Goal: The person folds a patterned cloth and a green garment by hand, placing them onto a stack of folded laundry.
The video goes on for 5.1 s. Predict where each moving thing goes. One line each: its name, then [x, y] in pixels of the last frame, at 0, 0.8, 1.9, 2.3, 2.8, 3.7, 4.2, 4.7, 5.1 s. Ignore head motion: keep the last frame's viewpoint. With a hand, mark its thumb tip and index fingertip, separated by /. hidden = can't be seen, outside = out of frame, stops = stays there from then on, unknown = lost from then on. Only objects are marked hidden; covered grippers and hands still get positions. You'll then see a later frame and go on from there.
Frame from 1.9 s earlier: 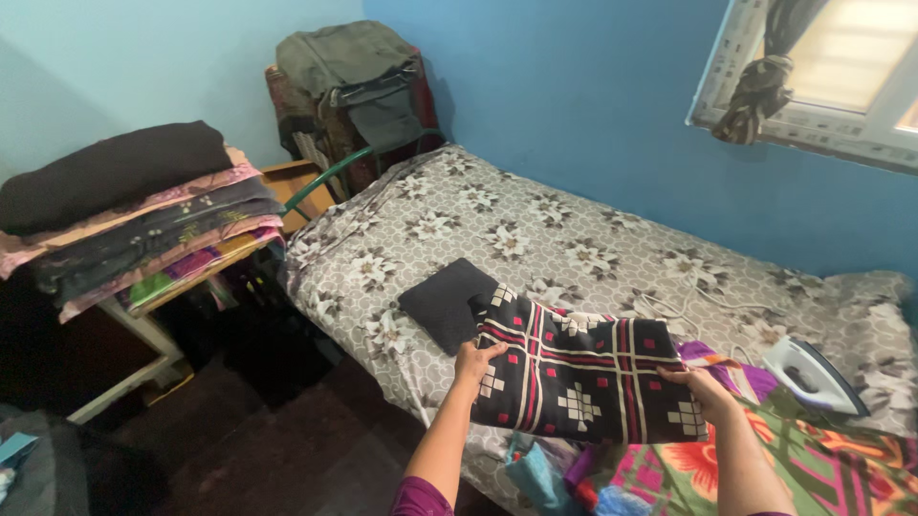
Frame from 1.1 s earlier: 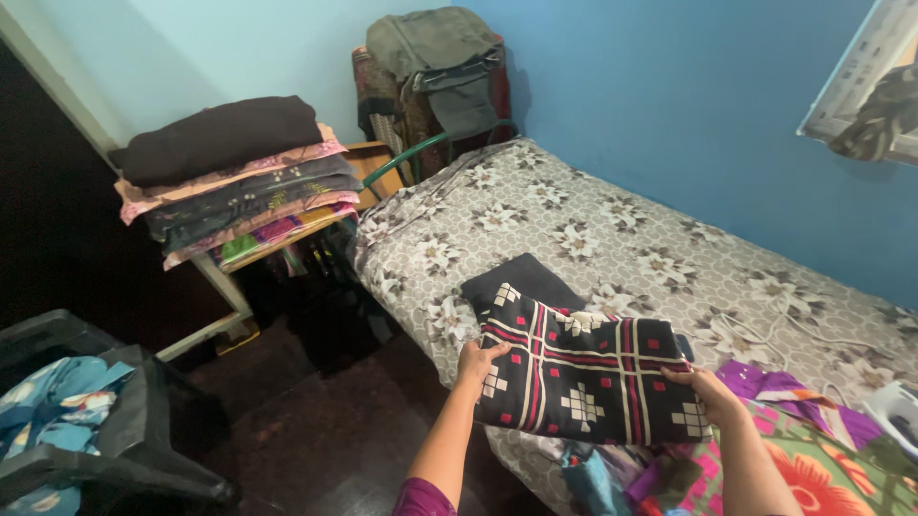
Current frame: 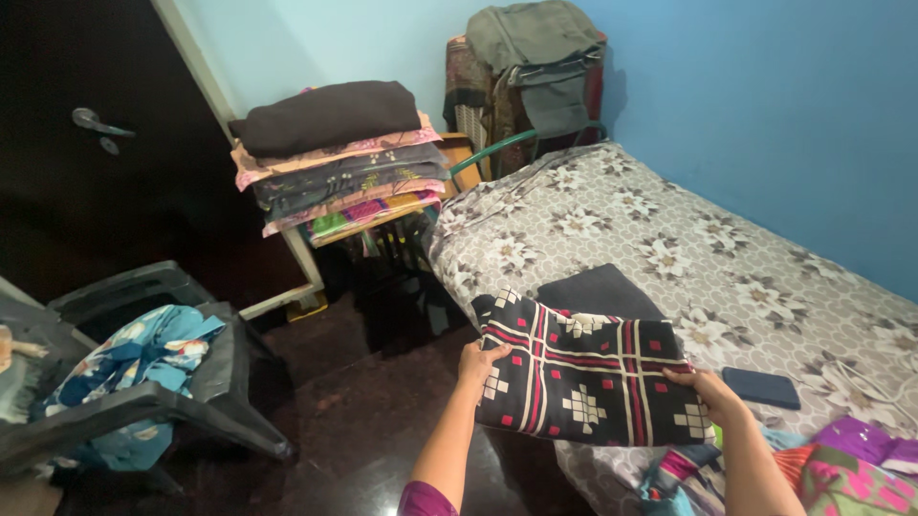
black, white and red patterned cloth: [590, 376] [557, 366] [523, 337] [508, 331] [480, 322] [426, 317] [412, 306] [405, 294] [411, 278]
left hand: [509, 348]/[506, 345] [478, 348]/[477, 342] [442, 338]/[440, 334] [426, 337]/[424, 335] [395, 327]/[394, 326] [330, 322]/[332, 321] [315, 317]/[317, 317] [312, 306]/[314, 305] [320, 289]/[322, 290]
right hand: [662, 371]/[658, 375] [625, 353]/[622, 356] [584, 312]/[580, 316] [569, 304]/[565, 308] [543, 295]/[538, 298] [494, 288]/[492, 291] [479, 277]/[479, 281] [470, 261]/[470, 267] [473, 247]/[473, 253]

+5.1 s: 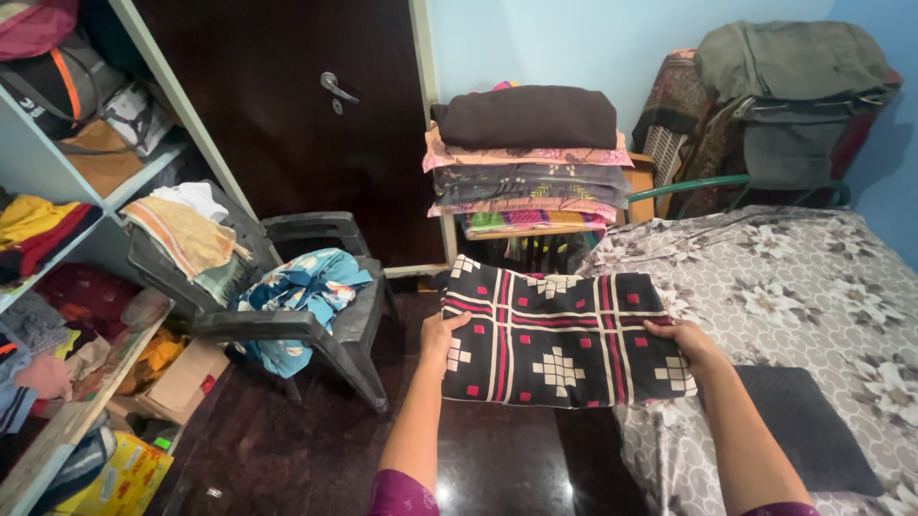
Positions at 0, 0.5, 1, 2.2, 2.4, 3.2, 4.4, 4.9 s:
black, white and red patterned cloth: [562, 337] [573, 323] [586, 312] [582, 299] [575, 294] [539, 264] [518, 248] [515, 245]
left hand: [467, 316]/[468, 316] [483, 303]/[483, 303] [497, 294]/[496, 293] [493, 276]/[493, 277] [486, 272]/[486, 274] [457, 241]/[458, 242] [440, 227]/[441, 229] [438, 225]/[439, 228]
right hand: [646, 326]/[641, 330] [655, 314]/[648, 315] [667, 302]/[660, 304] [661, 291]/[655, 292] [653, 288]/[648, 291] [618, 262]/[614, 265] [594, 246]/[590, 249] [589, 240]/[587, 243]

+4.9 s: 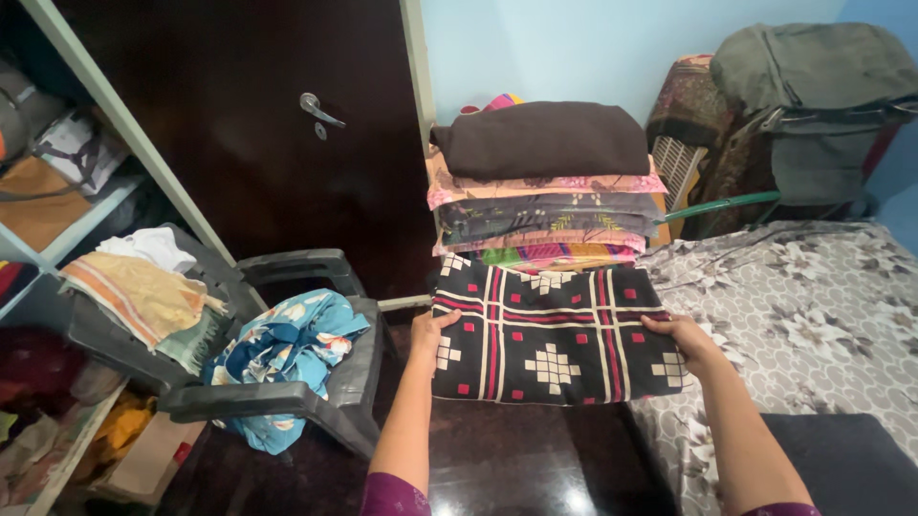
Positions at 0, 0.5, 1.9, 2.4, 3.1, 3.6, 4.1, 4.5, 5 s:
black, white and red patterned cloth: [554, 331] [566, 321] [585, 313] [592, 307] [581, 277] [553, 245] [535, 226] [532, 220] [535, 209]
left hand: [457, 313]/[458, 314] [469, 305]/[469, 304] [491, 305]/[487, 303] [499, 295]/[498, 297] [491, 263]/[489, 262] [468, 229]/[468, 231] [448, 208]/[449, 210] [445, 203]/[445, 204] [447, 192]/[446, 196]
right hand: [644, 321]/[638, 321] [653, 308]/[647, 311] [664, 293]/[657, 296] [673, 288]/[666, 291] [663, 263]/[656, 265] [635, 233]/[630, 235] [616, 214]/[612, 219] [614, 209]/[610, 212] [616, 195]/[612, 199]

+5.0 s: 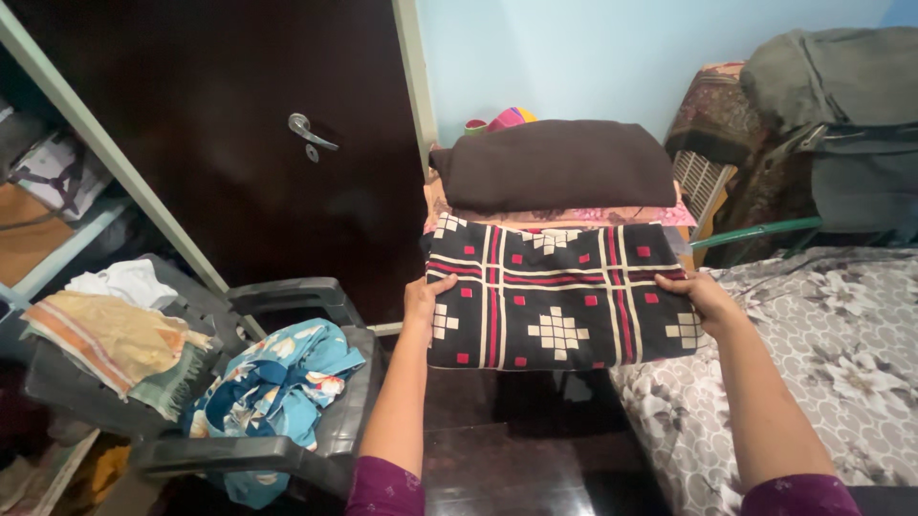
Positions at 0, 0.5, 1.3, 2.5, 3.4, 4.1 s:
black, white and red patterned cloth: [559, 295] [590, 277] [616, 255] [594, 202] [579, 167] [579, 153]
left hand: [454, 277]/[453, 279] [485, 262]/[485, 262] [517, 242]/[515, 243] [505, 184]/[503, 184] [491, 143]/[479, 140] [493, 138]/[493, 137]
right hand: [658, 280]/[651, 281] [687, 261]/[681, 262] [712, 239]/[704, 239] [690, 192]/[685, 194] [672, 158]/[669, 160] [664, 137]/[662, 138]

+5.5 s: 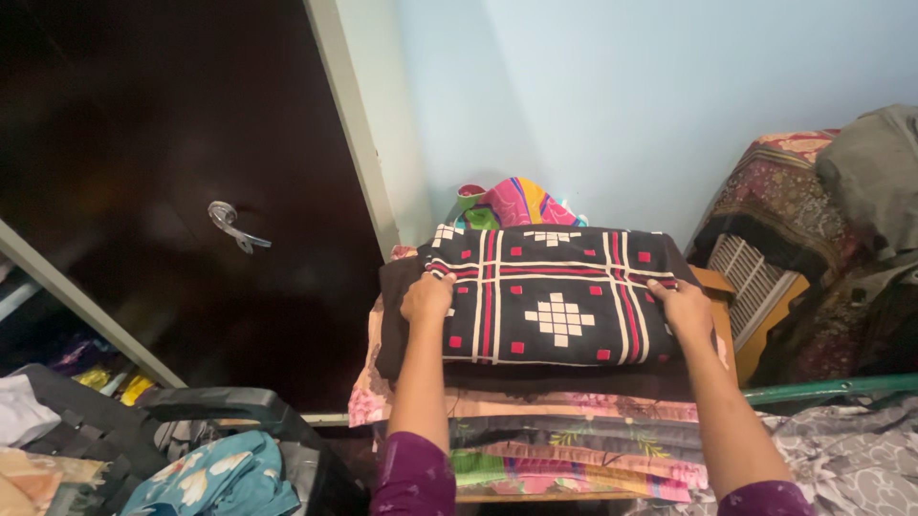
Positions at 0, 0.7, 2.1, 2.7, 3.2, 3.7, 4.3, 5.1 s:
black, white and red patterned cloth: [552, 294] [552, 291] [554, 294] [552, 294] [555, 295] [558, 299] [552, 290] [509, 251]
left hand: [451, 275]/[431, 281] [453, 268]/[439, 279] [448, 269]/[436, 281] [447, 271]/[434, 284] [447, 270]/[436, 284] [447, 275]/[437, 284] [448, 264]/[433, 275] [406, 273]/[385, 264]
right hand: [653, 283]/[665, 285] [648, 271]/[668, 281] [652, 277]/[667, 288] [651, 276]/[665, 289] [653, 276]/[672, 287] [656, 280]/[678, 290] [645, 268]/[651, 284] [582, 185]/[601, 170]

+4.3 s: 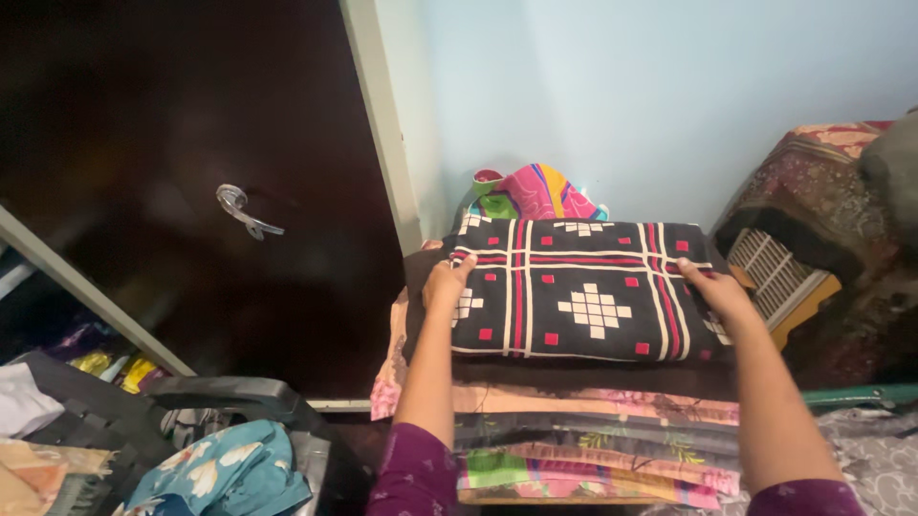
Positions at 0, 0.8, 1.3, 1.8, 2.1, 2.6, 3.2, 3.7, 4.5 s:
black, white and red patterned cloth: [582, 284] [544, 244] [500, 267] [506, 265] [509, 274] [487, 265] [466, 281] [491, 289] [488, 297]
left hand: [474, 257]/[456, 267] [440, 267]/[415, 258] [422, 317]/[397, 314] [398, 289]/[372, 300] [416, 279]/[408, 274] [406, 297]/[387, 276] [382, 329]/[352, 311] [411, 315]/[395, 321] [596, 324]/[589, 297]
right hand: [680, 261]/[683, 277] [620, 175]/[640, 158] [517, 183]/[512, 148] [581, 212]/[593, 219] [592, 229]/[598, 236] [540, 224]/[549, 193] [515, 223]/[537, 199] [546, 248]/[561, 228] [568, 234]/[558, 239]

